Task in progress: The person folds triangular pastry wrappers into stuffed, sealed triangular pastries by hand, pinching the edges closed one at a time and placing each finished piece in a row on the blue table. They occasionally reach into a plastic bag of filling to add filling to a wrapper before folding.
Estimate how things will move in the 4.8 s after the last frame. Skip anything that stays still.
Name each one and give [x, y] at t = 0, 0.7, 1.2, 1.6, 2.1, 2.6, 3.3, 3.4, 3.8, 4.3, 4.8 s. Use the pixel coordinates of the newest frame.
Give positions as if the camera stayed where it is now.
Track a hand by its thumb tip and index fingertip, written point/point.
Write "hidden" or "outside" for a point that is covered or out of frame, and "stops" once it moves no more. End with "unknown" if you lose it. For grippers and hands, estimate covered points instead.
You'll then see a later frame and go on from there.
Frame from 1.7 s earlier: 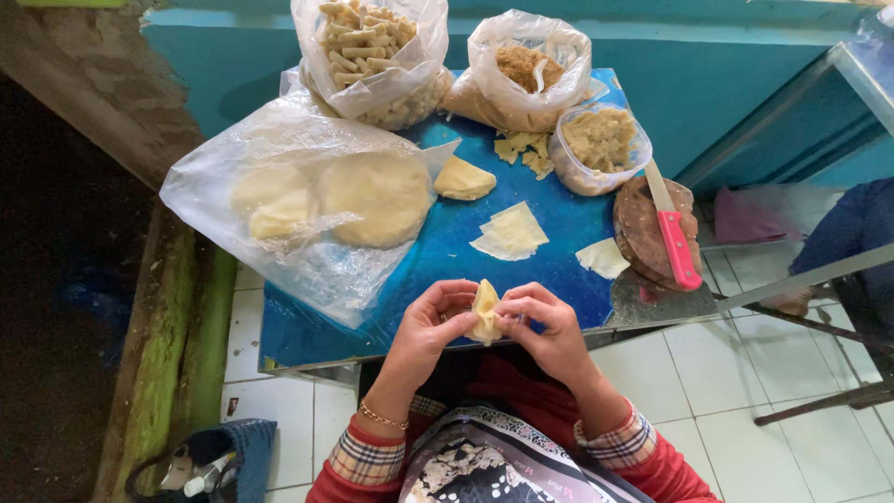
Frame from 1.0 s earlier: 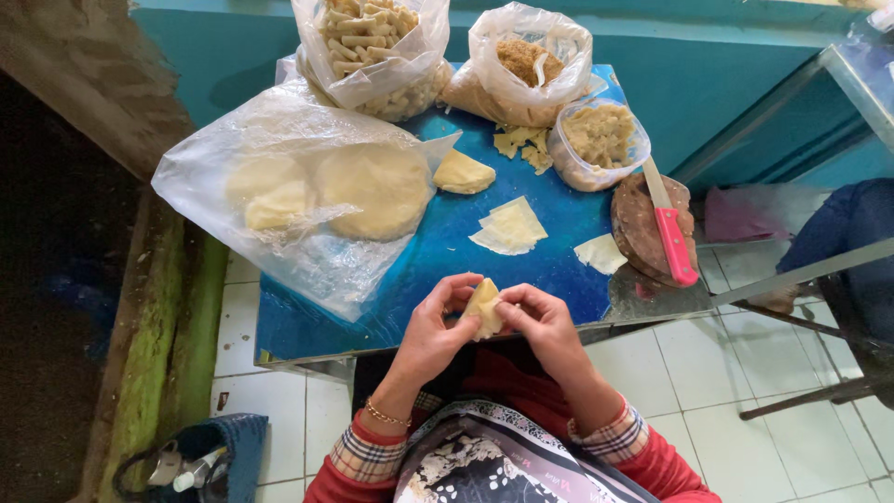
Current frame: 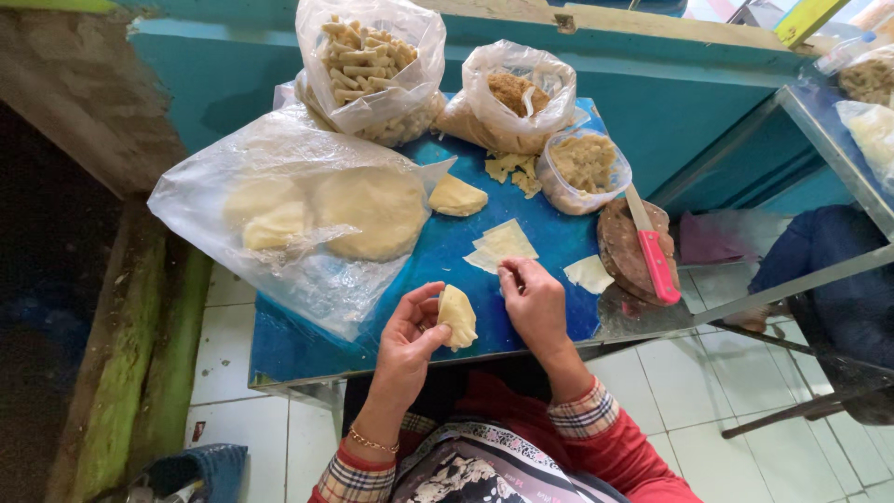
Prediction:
stack of triangular pastry wrappers: [457, 317] [469, 322] [471, 332] [470, 332] [477, 337] [461, 327] stops
thin triangular pastry wrapper: hidden hidden hidden hidden [503, 322] [535, 285] [506, 302] [510, 301] [514, 304] [513, 316] [507, 332]
left hand: [446, 328]/[442, 287] [462, 343]/[461, 292] [467, 360]/[467, 300] [466, 349]/[466, 299] [465, 352]/[464, 304] [453, 345]/[449, 294] [451, 347]/[447, 297] [451, 347]/[448, 297] [453, 347]/[451, 298] [454, 346]/[453, 299] [456, 345]/[458, 301]
right hand: [502, 269]/[504, 262] [481, 340]/[488, 318] [483, 347]/[488, 333] [487, 341]/[487, 324] [500, 329]/[492, 324] [539, 289]/[541, 279] [514, 295]/[513, 285] [515, 286]/[514, 277] [514, 327]/[525, 318] [500, 305]/[509, 299] [526, 307]/[517, 307]

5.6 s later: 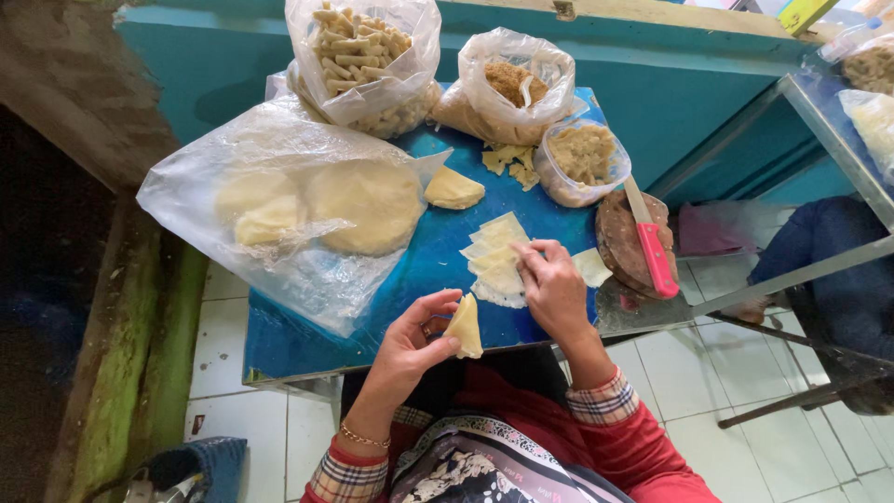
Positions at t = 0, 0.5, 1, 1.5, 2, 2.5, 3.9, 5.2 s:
stack of triangular pastry wrappers: [465, 327] [465, 318] [476, 328] [462, 323] [433, 312] [430, 313] [492, 335] [479, 348]
thin triangular pastry wrapper: hidden hidden [483, 330] [507, 304] [496, 306] [496, 310] [497, 296] [497, 296]
thin triangular pastry wrapper: hidden hidden hidden hidden hidden hidden [503, 336] [505, 304]
left hand: [457, 343]/[459, 296] [460, 338]/[455, 292] [475, 336]/[470, 303] [448, 327]/[446, 296] [426, 318]/[421, 288] [424, 319]/[418, 289] [471, 346]/[474, 308] [480, 343]/[472, 310]
right hand: [517, 262]/[514, 244] [478, 335]/[479, 317] [490, 334]/[487, 327] [536, 297]/[529, 297] [498, 311]/[503, 305] [488, 335]/[493, 314] [502, 323]/[496, 305] [495, 340]/[484, 338]

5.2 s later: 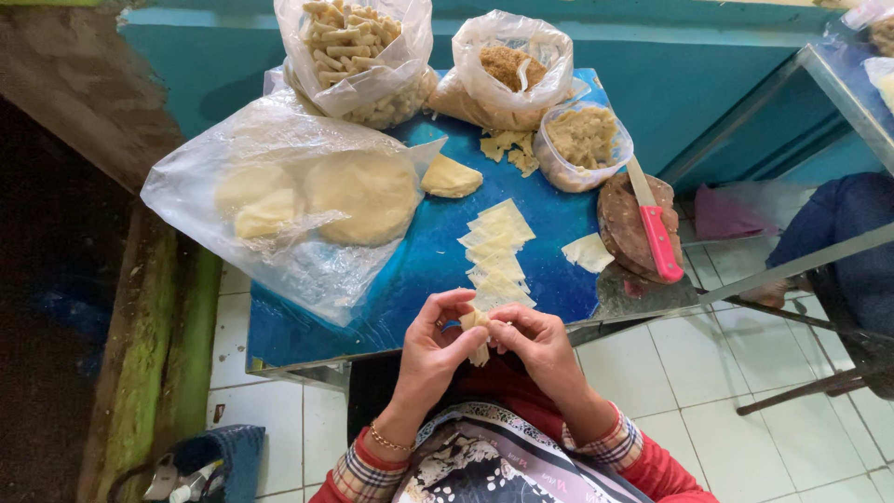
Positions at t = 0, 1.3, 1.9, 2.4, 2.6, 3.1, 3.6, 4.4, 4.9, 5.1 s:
stack of triangular pastry wrappers: [476, 335] [416, 315] [473, 323] [474, 279] [470, 181] [451, 179] stops
thin triangular pastry wrapper: [482, 333] [495, 303] [506, 311] stops
left hand: [480, 330]/[472, 298] [405, 310]/[394, 287] [457, 321]/[450, 295] [447, 302]/[439, 274] [444, 298]/[439, 273] [475, 329]/[475, 306] [481, 335]/[484, 319] [492, 335]/[490, 306] stops
right hand: [496, 328]/[486, 325] [491, 315]/[494, 306] [508, 316]/[501, 290] [495, 275]/[488, 265] [473, 174]/[473, 164] [561, 181]/[570, 155] [569, 197]/[577, 177] [535, 296]/[493, 275] [531, 301]/[483, 289] [540, 262]/[491, 255]

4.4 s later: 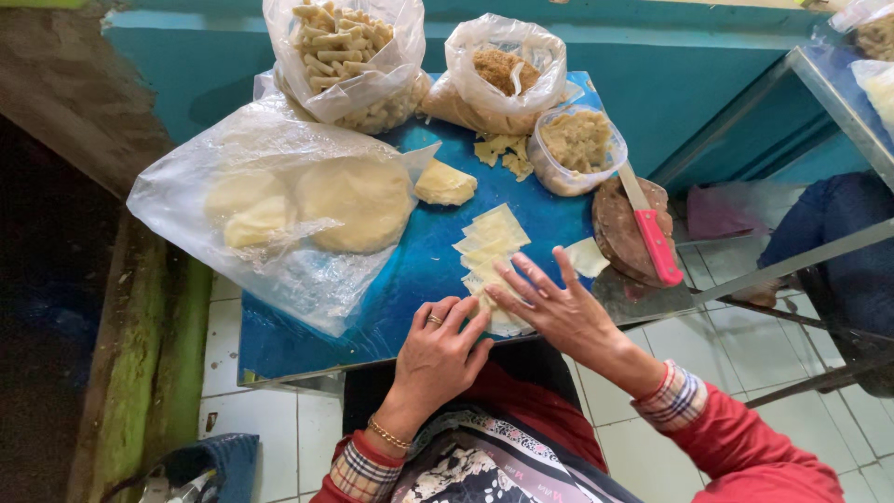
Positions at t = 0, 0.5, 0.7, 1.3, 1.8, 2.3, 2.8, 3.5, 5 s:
small white plastic spoon: [515, 78] [515, 78] [515, 78] [515, 78] [515, 78] [512, 79] [513, 82] [532, 122] [549, 205]
left hand: [488, 341]/[486, 312] [487, 344]/[484, 316] [487, 342]/[486, 316] [487, 341]/[485, 313] [487, 340]/[486, 313] [489, 347]/[486, 317] [489, 349]/[487, 322] [475, 334]/[476, 310] [466, 329]/[467, 315]
right hand: [530, 300]/[488, 280] [527, 306]/[478, 295] [535, 267]/[486, 260] [534, 219]/[496, 198] [580, 191]/[577, 157] [512, 75]/[529, 80] [518, 90]/[505, 88] [571, 136]/[559, 129] [582, 214]/[574, 208]

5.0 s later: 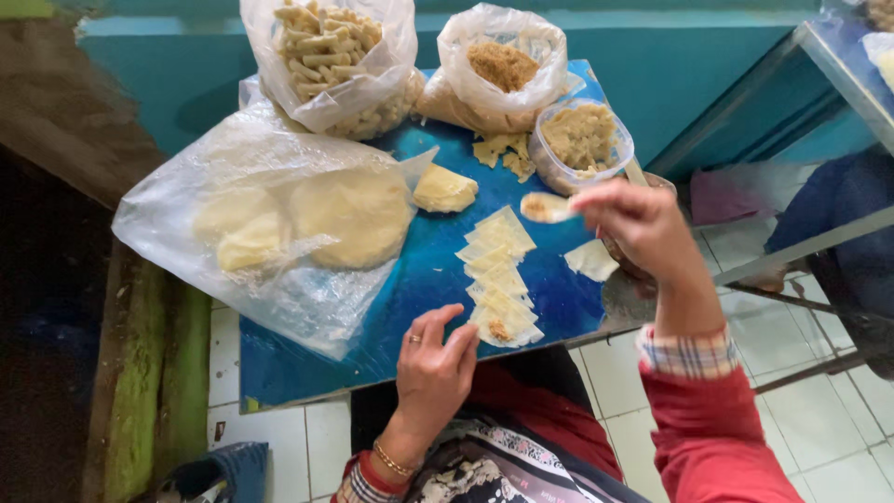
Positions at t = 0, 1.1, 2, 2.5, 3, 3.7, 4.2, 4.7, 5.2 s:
thin triangular pastry wrapper: [504, 328] [503, 328] [500, 324] [499, 319] [493, 321] [498, 318] [497, 313] [494, 303] [506, 259]
small white plastic spoon: [555, 208] [524, 78] stops
left hand: [473, 338]/[473, 325] [483, 336]/[478, 334] [492, 337]/[492, 332] [492, 317]/[489, 316] [485, 312]/[481, 305] [491, 329]/[492, 319] [492, 307]/[487, 309] [486, 301]/[484, 293] [491, 306]/[484, 308]
right hand: [589, 214]/[580, 208] [527, 337]/[537, 332] [503, 327]/[504, 319] [502, 324]/[503, 318] [500, 331]/[502, 320] [504, 321]/[506, 312] [506, 311]/[507, 306] [509, 312]/[500, 294] [510, 264]/[504, 250]

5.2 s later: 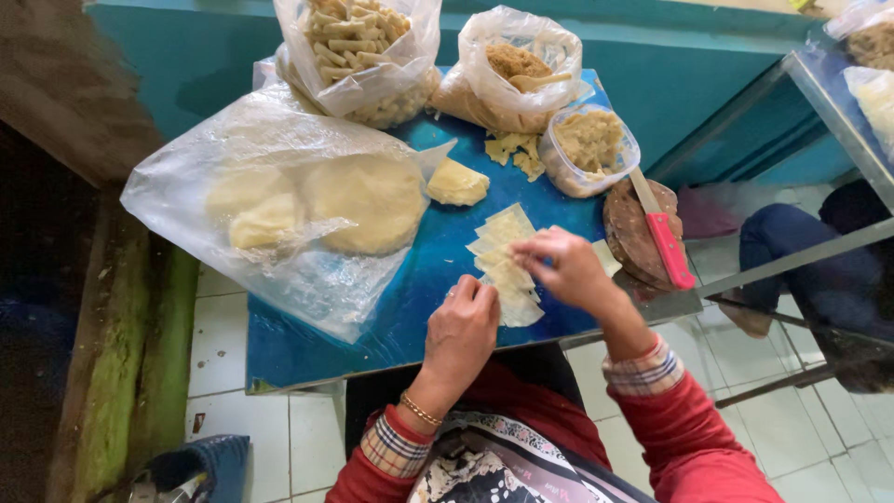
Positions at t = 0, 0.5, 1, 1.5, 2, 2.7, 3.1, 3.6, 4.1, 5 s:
pale triangular pastry wrapper: [606, 257] [606, 257] [589, 258] [579, 261] [537, 317] [510, 344] [562, 266] [504, 322] stops
left hand: [496, 301]/[489, 302] [497, 304]/[490, 305] [482, 294]/[484, 280] [547, 289]/[550, 272] [529, 304]/[528, 302] [508, 333]/[513, 339] [481, 320]/[483, 310] [483, 341]/[489, 328] [481, 344]/[484, 334] [476, 339]/[480, 326]
right hand: [515, 260]/[509, 247] [482, 43]/[480, 19] [587, 276]/[593, 273] [589, 263]/[589, 262] [546, 329]/[537, 313] [534, 342]/[525, 333] [571, 273]/[566, 262] [521, 344]/[511, 331] [585, 189]/[595, 168] [529, 320]/[500, 292]

